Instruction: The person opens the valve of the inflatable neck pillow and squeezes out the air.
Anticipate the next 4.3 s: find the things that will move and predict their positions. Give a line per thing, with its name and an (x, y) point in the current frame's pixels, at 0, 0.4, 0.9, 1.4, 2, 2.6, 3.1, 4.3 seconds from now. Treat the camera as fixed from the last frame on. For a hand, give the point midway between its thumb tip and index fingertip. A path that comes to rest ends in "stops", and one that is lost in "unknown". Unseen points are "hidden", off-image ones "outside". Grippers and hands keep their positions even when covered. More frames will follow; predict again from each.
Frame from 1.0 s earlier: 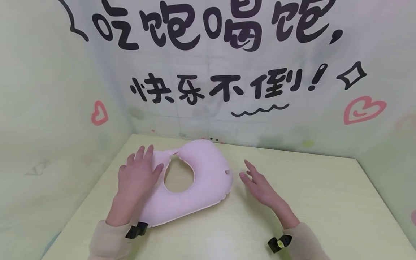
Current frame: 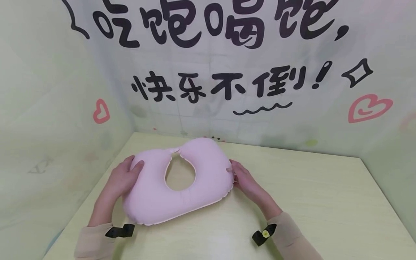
pink inflatable neck pillow: (180, 195) (182, 194) (191, 198) (204, 201) (220, 202) (229, 202) (234, 202) (238, 202)
left hand: (132, 158) (134, 157) (144, 157) (160, 158) (178, 154) (189, 152) (194, 151) (202, 159)
right hand: (222, 165) (224, 165) (235, 171) (250, 178) (267, 183) (278, 188) (283, 190) (288, 196)

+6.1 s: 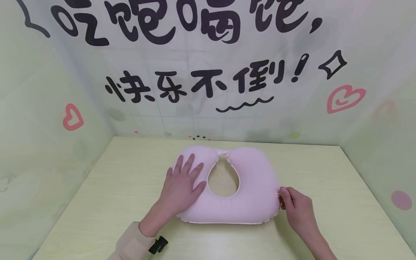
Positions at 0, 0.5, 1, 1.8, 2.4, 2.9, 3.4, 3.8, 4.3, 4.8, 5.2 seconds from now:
right hand: (273, 192) (274, 189) (275, 189) (270, 161) (245, 149) (237, 152) (235, 159) (235, 160) (236, 159) (238, 161) (232, 169)

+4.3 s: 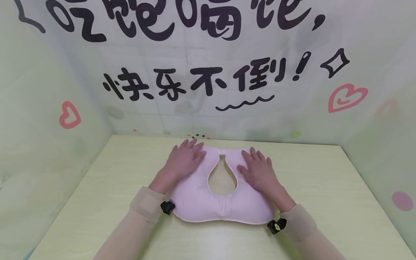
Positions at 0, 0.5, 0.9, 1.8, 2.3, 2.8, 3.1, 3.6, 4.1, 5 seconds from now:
left hand: (198, 148) (197, 158) (200, 166) (201, 169) (206, 166) (209, 178) (209, 183) (206, 185) unknown
right hand: (236, 158) (238, 161) (231, 169) (233, 172) (234, 169) (228, 182) (226, 186) (224, 191) (224, 193) (228, 168)

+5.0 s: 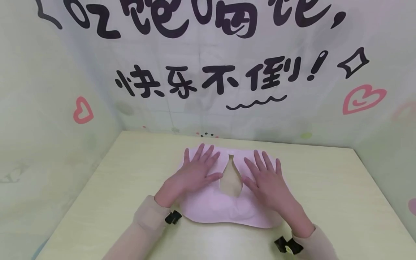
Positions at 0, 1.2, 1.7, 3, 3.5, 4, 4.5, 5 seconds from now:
left hand: (214, 163) (213, 155) (213, 156) (212, 167) unknown
right hand: (238, 168) (239, 160) (238, 160) (241, 170) (241, 171) (241, 172) (242, 174) (241, 183)

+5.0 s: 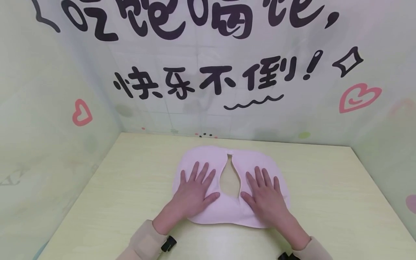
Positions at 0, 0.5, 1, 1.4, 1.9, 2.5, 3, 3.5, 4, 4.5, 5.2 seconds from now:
right hand: (239, 183) (238, 184) (238, 184) (243, 179) (237, 188) (236, 192) (235, 194) (238, 161) (232, 158) (233, 161) (235, 161)

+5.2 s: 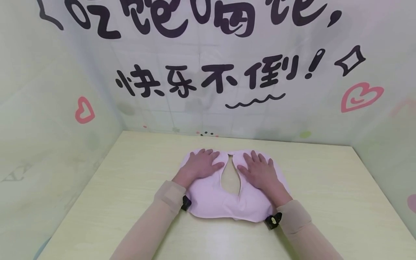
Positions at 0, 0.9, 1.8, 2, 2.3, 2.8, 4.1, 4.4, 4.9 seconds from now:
right hand: (236, 160) (235, 166) (237, 174) (237, 175) (236, 173) (234, 182) (238, 172) (236, 153) unknown

